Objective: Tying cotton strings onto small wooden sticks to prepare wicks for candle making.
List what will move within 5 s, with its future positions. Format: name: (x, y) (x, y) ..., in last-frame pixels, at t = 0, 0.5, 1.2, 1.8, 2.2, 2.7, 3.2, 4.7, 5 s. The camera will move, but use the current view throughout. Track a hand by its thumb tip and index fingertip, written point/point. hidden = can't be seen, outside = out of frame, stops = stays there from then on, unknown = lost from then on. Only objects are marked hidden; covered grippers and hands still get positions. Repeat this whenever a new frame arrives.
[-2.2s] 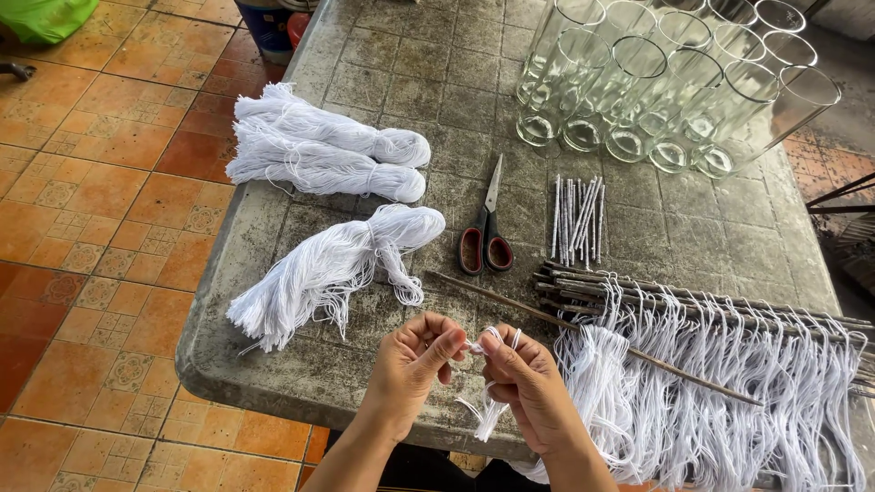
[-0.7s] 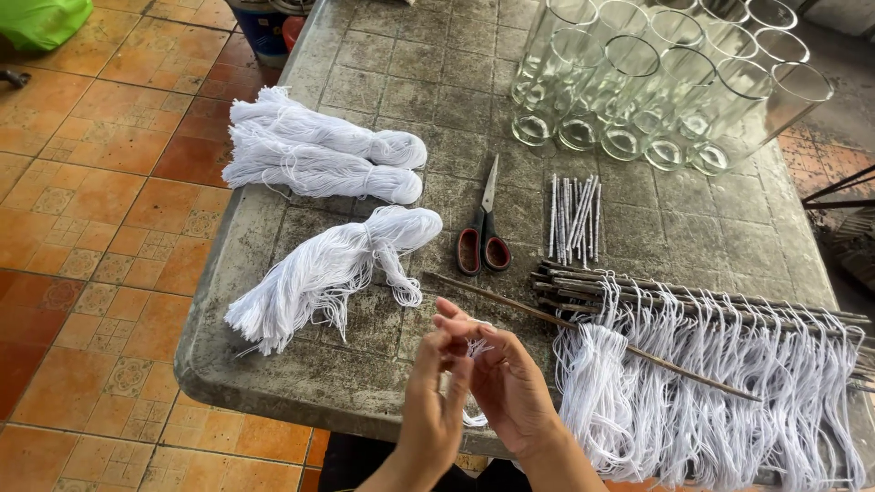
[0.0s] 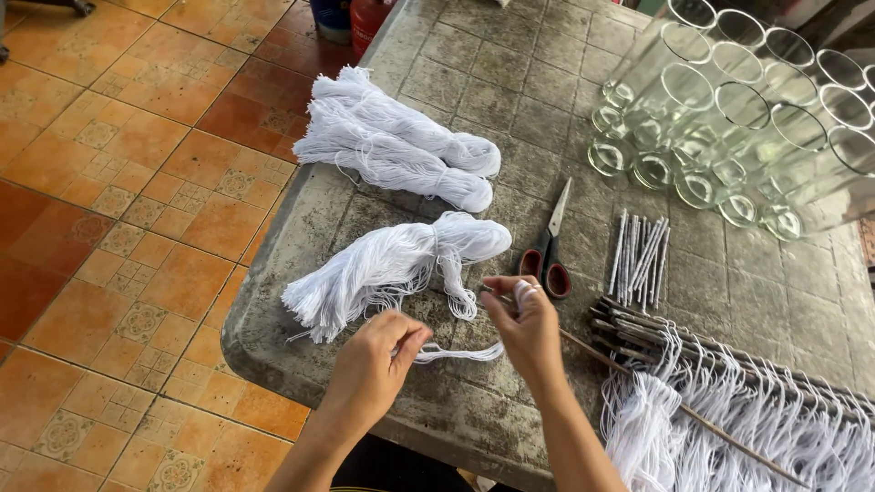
small bunch of white string loops: (489, 351) (486, 332) (625, 415) (611, 406) (608, 406) (608, 408) (601, 411) (591, 413) (588, 411)
single white cotton string: hidden (455, 299) (514, 352) (555, 363) (531, 351) (527, 360) (519, 357) (549, 371) (541, 379)
left hand: (424, 340)/(423, 339) (427, 274)/(440, 261) (569, 419)/(597, 394) (490, 360)/(507, 345) (436, 338)/(437, 333) (432, 363)/(427, 365) (423, 338)/(417, 332) (544, 392)/(549, 383) (520, 393)/(532, 388)
right hand: (486, 298)/(487, 286) (474, 341)/(474, 340) (597, 424)/(596, 417) (629, 364)/(619, 350) (632, 356)/(625, 336) (641, 357)/(636, 341) (616, 360)/(612, 348) (545, 401)/(564, 369) (551, 388)/(561, 374)

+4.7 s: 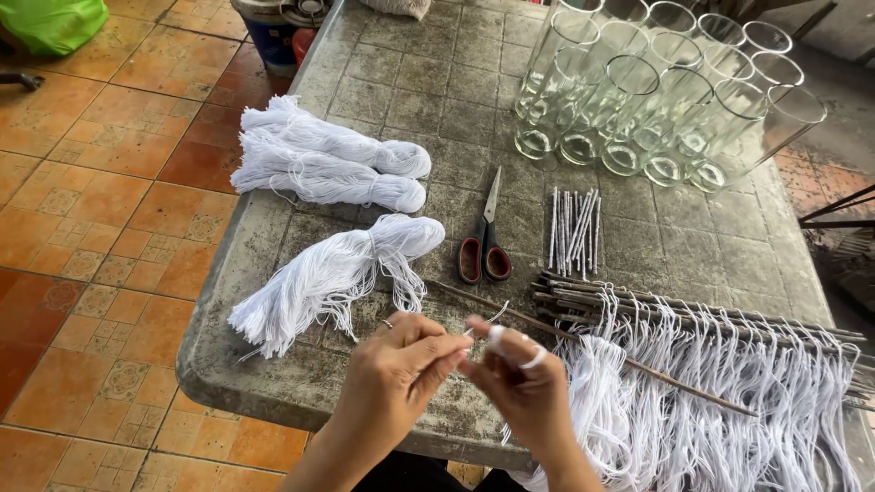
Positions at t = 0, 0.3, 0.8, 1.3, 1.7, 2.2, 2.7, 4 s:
small bunch of white string loops: (517, 366) (508, 362) (496, 372) (500, 373) (502, 371) (488, 370) (483, 363) (491, 365)
single white cotton string: (469, 332) (460, 340) (434, 340) (443, 346) (444, 339) (480, 342) (476, 337) (466, 350)
left hand: (457, 348)/(462, 340) (440, 355)/(451, 348) (467, 363)/(470, 355) (477, 361)/(484, 348) (482, 372)/(472, 377) (474, 341)/(473, 338) (473, 342)/(470, 343) (457, 341)/(445, 336)
right hand: (476, 364)/(488, 330) (475, 348)/(478, 333) (490, 368)/(495, 359) (501, 372)/(506, 358) (502, 343)/(503, 339) (486, 354)/(486, 349) (489, 337)/(481, 345) (513, 326)/(503, 325)

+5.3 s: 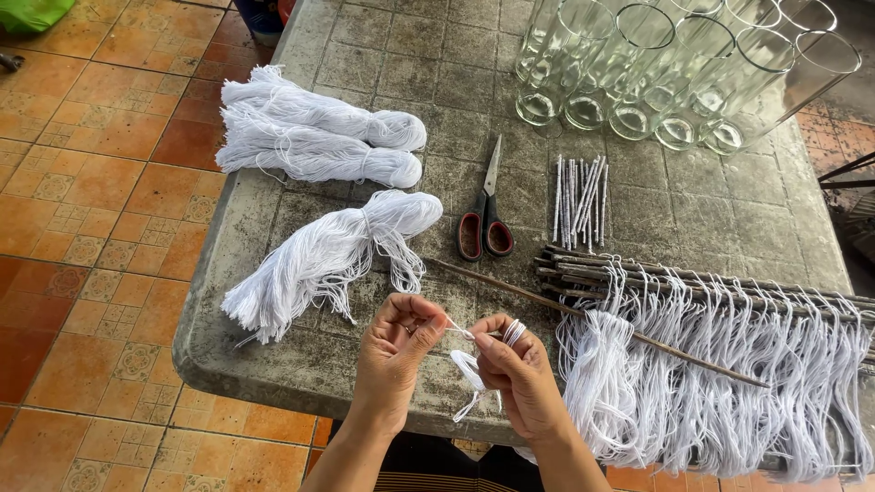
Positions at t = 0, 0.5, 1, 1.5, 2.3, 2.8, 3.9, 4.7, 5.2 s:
small bunch of white string loops: (476, 366) (474, 367) (492, 375) (538, 378) (647, 384) (586, 387) (385, 307) (379, 317) (403, 343)
single white cotton string: hidden hidden hidden hidden hidden hidden hidden (364, 253) (399, 306)
left hand: (444, 330)/(432, 319) (442, 330)/(434, 321) (465, 351)/(464, 342) (540, 344)/(541, 342) (632, 372)/(634, 354) (561, 355)/(578, 346) (352, 305)/(350, 303) (345, 260)/(345, 245) (343, 263)/(347, 241)
right hand: (480, 342)/(474, 340) (478, 341)/(471, 333) (493, 345)/(469, 338) (530, 369)/(533, 375) (627, 382)/(630, 390) (621, 352)/(560, 332) (369, 274)/(368, 258) (369, 261)/(372, 250) (437, 327)/(440, 334)

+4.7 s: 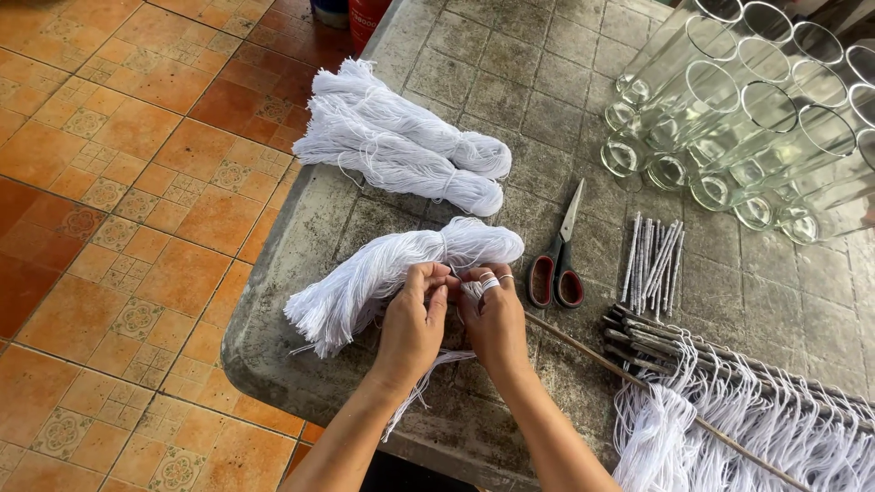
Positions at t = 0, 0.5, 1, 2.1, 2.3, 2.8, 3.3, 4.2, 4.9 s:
small bunch of white string loops: (458, 353) (497, 397) (649, 419) (628, 433) (624, 431) (632, 430) (627, 436) (556, 444) (577, 461)
single white cotton string: (459, 283) (498, 354) (605, 481) (535, 394) (539, 392) (542, 391) (518, 380) (558, 402) (580, 413)
left hand: (443, 289)/(446, 273) (436, 290)/(445, 268) (605, 424)/(618, 371) (430, 367)/(432, 361) (439, 386)/(435, 379) (439, 366)/(431, 365) (429, 368)/(430, 341) (432, 373)/(431, 359) (517, 409)/(519, 397)
right hand: (457, 291)/(463, 279) (538, 388)/(543, 398) (591, 414)/(601, 410) (648, 382)/(652, 378) (654, 383)/(658, 378) (655, 394)/(660, 390) (618, 394)/(647, 370) (466, 367)/(464, 364) (509, 417)/(493, 439)

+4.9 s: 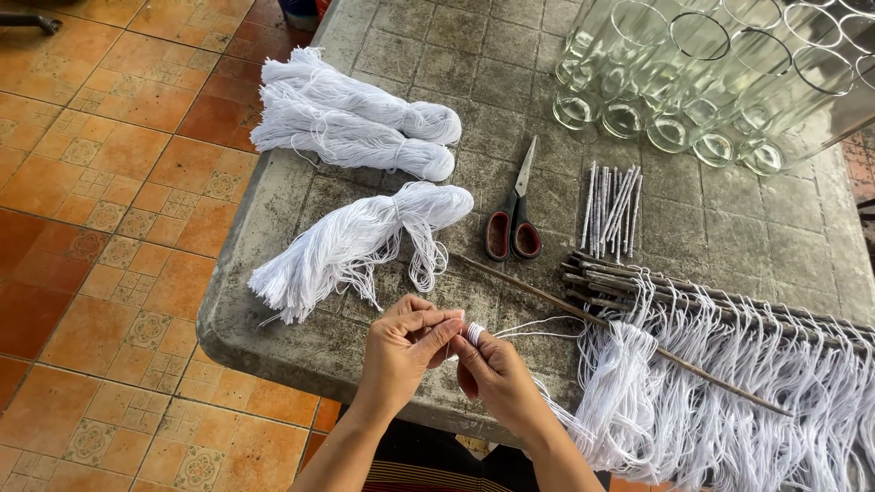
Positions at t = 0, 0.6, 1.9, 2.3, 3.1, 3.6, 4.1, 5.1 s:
small bunch of white string loops: (520, 372) (505, 359) (508, 329) (503, 340) (517, 361) (501, 366) stops
single white cotton string: (517, 328) (528, 332) (485, 302) (457, 312) (438, 345) (498, 330) (498, 334) (491, 333)
left hand: (456, 329)/(459, 319) (462, 323)/(470, 325) (457, 341)/(454, 334) (454, 377)/(465, 368) (495, 409)/(480, 408) (491, 335)/(489, 327) (500, 343)/(493, 344) (475, 335)/(457, 326)
right hand: (455, 341)/(445, 364) (454, 343)/(447, 369) (460, 350)/(459, 318) (454, 355)/(446, 347) (497, 344)/(500, 332) (511, 341)/(500, 333) (515, 322)/(503, 327) (513, 335)/(500, 331)

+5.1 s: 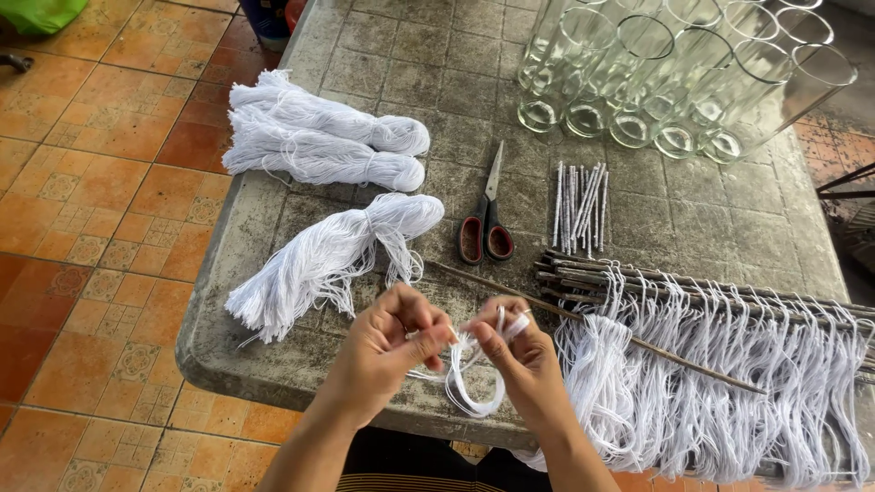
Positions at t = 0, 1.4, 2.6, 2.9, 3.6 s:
thin wooden stick with white strings: (599, 324) (560, 312) (553, 332) (593, 346) (551, 303)
small bunch of white string loops: (479, 369) outside (707, 436) (689, 398) (540, 381)
left hand: (442, 339)/(424, 331) (543, 316)/(550, 293) (521, 332)/(522, 318) (550, 345)/(557, 322) (541, 309)/(550, 296)
right hand: (481, 337)/(471, 334) (758, 477)/(745, 488) (779, 393)/(745, 378) (731, 381)/(704, 375) (494, 469)/(491, 471)

